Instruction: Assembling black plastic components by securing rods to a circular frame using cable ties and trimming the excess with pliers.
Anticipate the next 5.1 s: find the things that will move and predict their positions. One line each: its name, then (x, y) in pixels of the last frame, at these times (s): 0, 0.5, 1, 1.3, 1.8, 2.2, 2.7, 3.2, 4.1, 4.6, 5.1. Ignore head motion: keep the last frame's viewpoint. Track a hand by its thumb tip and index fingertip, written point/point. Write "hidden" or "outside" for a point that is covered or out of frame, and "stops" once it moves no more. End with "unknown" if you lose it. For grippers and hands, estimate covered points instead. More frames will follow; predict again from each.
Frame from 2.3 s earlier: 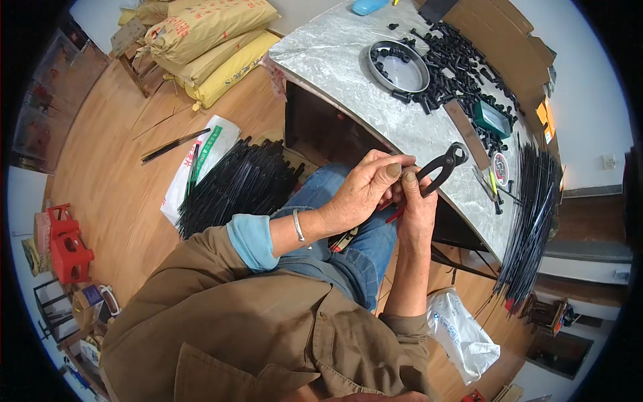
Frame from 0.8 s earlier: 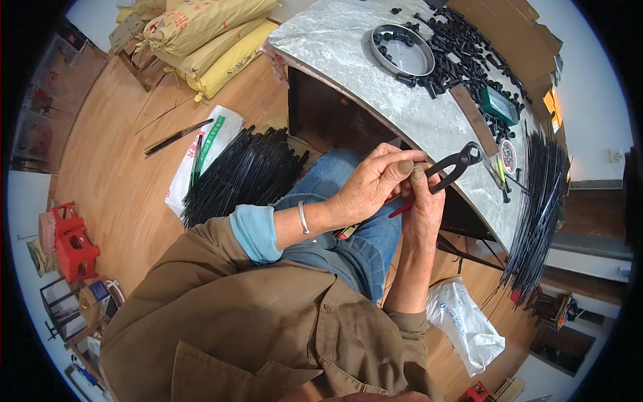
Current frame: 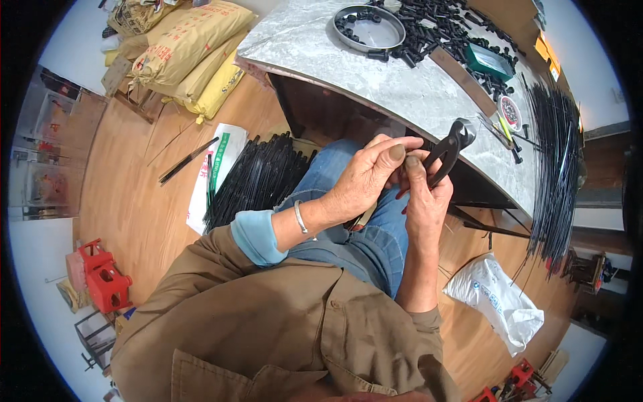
black pincers with red handles: (442, 161) (437, 157) (448, 160) (441, 166) (452, 174) (453, 176) (454, 175) (451, 174) (451, 174) (451, 175) (442, 170)
black rib assembly with hub: (394, 181) (395, 175) (398, 170) (397, 168) (404, 173) (408, 174) (409, 177) (406, 177) (403, 178) (407, 180) (401, 180)
right hand: (412, 157)/(404, 157) (413, 156)/(407, 157) (416, 157)/(409, 157) (410, 164)/(406, 167) (417, 166)/(415, 165) (420, 164)/(418, 162) stops

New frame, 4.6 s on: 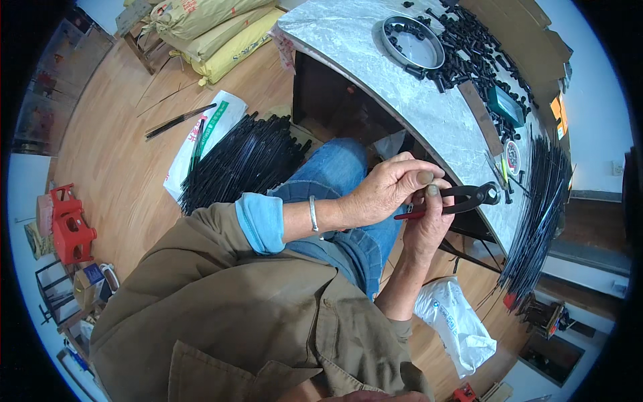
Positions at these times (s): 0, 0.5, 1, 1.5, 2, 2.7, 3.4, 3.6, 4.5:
black pincers with red handles: (456, 201) (450, 195) (453, 194) (444, 195) (418, 232) (418, 234) (426, 234) (423, 233) (428, 196)
black rib assembly with hub: (416, 196) (412, 195) (412, 192) (407, 174) (411, 180) (407, 185) (406, 192) (404, 184) (386, 197)
left hand: (428, 176)/(439, 177) (425, 169)/(437, 175) (427, 165)/(439, 179) (417, 145)/(421, 178) (423, 147)/(414, 186) (423, 151)/(410, 184) (425, 163)/(411, 195) (421, 147)/(412, 186) (434, 128)/(433, 151)
right hand: (433, 186)/(428, 182) (429, 184)/(426, 183) (429, 182)/(426, 182) (417, 190)/(416, 173) (407, 239)/(397, 220) (406, 230)/(399, 234) (411, 237)/(415, 251) (412, 234)/(408, 244) (420, 196)/(426, 193)

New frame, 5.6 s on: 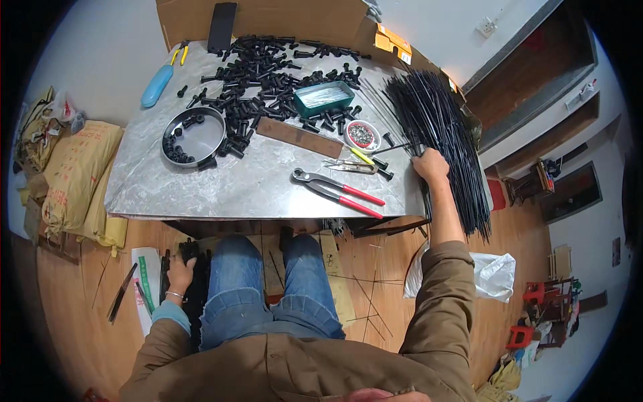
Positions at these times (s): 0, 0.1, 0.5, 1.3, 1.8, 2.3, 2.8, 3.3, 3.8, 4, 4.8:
bundle of black umbrella ribs: (422, 146) (420, 141) (439, 132) (462, 102) (291, 110) outside (288, 97) (302, 103) (286, 90) (282, 97) (278, 182)
single black umbrella rib: hidden hidden hidden hidden hidden hidden hidden (325, 149) (465, 111) (436, 120) hidden
left hand: (192, 260)/(178, 250) (198, 255)/(186, 246) (204, 254)/(196, 247) (220, 258)/(215, 249) (356, 157)/(374, 175) outside (284, 14)/(303, 39) (307, 41)/(313, 49) (297, 58)/(296, 42) (285, 55)/(292, 57) (293, 191)/(320, 184)
right hand: (417, 159)/(426, 157) (415, 156)/(420, 155) (439, 138)/(444, 141) (460, 107)/(462, 111) (346, 170)/(351, 168) (273, 88)/(271, 107) (276, 147)/(268, 158) (332, 152)/(323, 152) (455, 117)/(450, 121) (434, 122)/(437, 126) (279, 185)/(267, 115)

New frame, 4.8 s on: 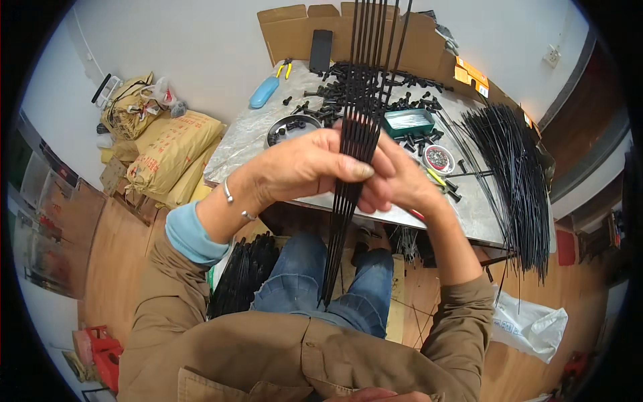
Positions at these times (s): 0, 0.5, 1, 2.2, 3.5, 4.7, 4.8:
bundle of black umbrella ribs: (356, 161) (355, 188) (364, 196) (364, 166) (363, 171) stops
thin silver wire: hidden hidden hidden (406, 118) (396, 142) stops
left hand: (364, 165)/(386, 170) (355, 221)/(364, 222) (361, 223)/(371, 226) (389, 152)/(397, 146) (383, 147)/(392, 145) (391, 152)/(398, 152) (391, 152)/(399, 152)
right hand: (358, 176)/(355, 122) (392, 173)/(392, 150) (398, 183)/(406, 158) (404, 117)/(406, 114) (407, 150)/(405, 142) stops

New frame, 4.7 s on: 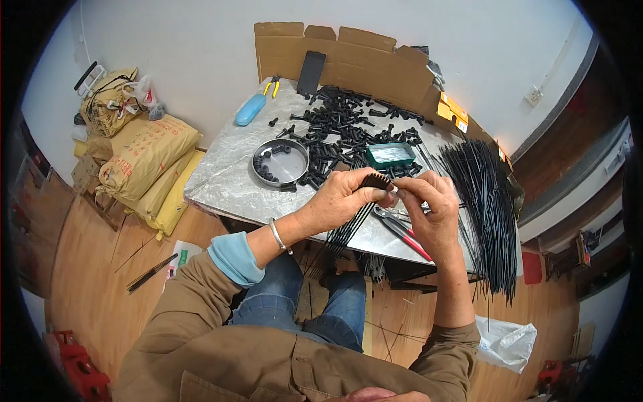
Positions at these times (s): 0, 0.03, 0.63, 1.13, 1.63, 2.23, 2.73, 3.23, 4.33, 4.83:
bundle of black umbrella ribs: (356, 212) (355, 212) (357, 216) (351, 215) (351, 216) (350, 220) (349, 220) (348, 220) (342, 220) (343, 225)
thin silver wire: (392, 186) (392, 186) (386, 186) (376, 184) (376, 185) (366, 175) (373, 186) (384, 187) (354, 174) (330, 211)
thin silver wire: hidden hidden hidden hidden hidden hidden hidden hidden (389, 147) (370, 176)
left hand: (383, 192)/(389, 192) (383, 192)/(389, 192) (383, 204)/(387, 196) (370, 205)/(377, 190) (371, 211)/(379, 193) (356, 251)/(368, 217) (352, 251)/(359, 200) (346, 258)/(354, 211) stops
right hand: (402, 191)/(402, 184) (403, 191)/(402, 184) (394, 194)/(396, 184) (380, 191)/(389, 184) (378, 189)/(392, 185) (367, 178)/(379, 177) (447, 130)/(436, 125) (388, 154)/(390, 152) (395, 151)/(393, 148) (379, 180)/(378, 176)

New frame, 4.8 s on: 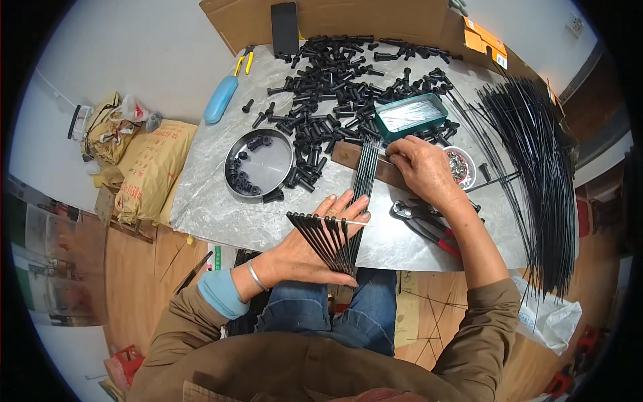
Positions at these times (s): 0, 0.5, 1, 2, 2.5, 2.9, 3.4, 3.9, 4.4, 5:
bundle of black umbrella ribs: (351, 236) (352, 237) (354, 241) (363, 235) (361, 236) (362, 232) (364, 236) (363, 237) (363, 233) hidden
thin silver wire: (332, 219) (312, 328) (365, 209) (389, 206) (351, 300) (369, 268) (382, 244) (378, 270) (371, 285) hidden
thin silver wire: (385, 154) (380, 143) (374, 155) (376, 139) (376, 138) (374, 139) (398, 141) (379, 155) (398, 160) (398, 157)
left hand: (355, 285)/(367, 216) (352, 291)/(365, 224) (356, 296)/(370, 228) (353, 282)/(380, 219) (359, 270)/(381, 218) (361, 277)/(377, 216) (358, 287)/(378, 225) (354, 289)/(375, 229) (348, 257)/(376, 228) unknown
right hand: (398, 158)/(397, 152) (394, 147)/(392, 142) (384, 155)/(385, 150) (384, 142)/(387, 136) (384, 141)/(386, 134) (382, 141)/(384, 136) (410, 138)/(410, 137) (389, 158)/(391, 154) (417, 168)/(416, 163) (415, 167)/(414, 162)

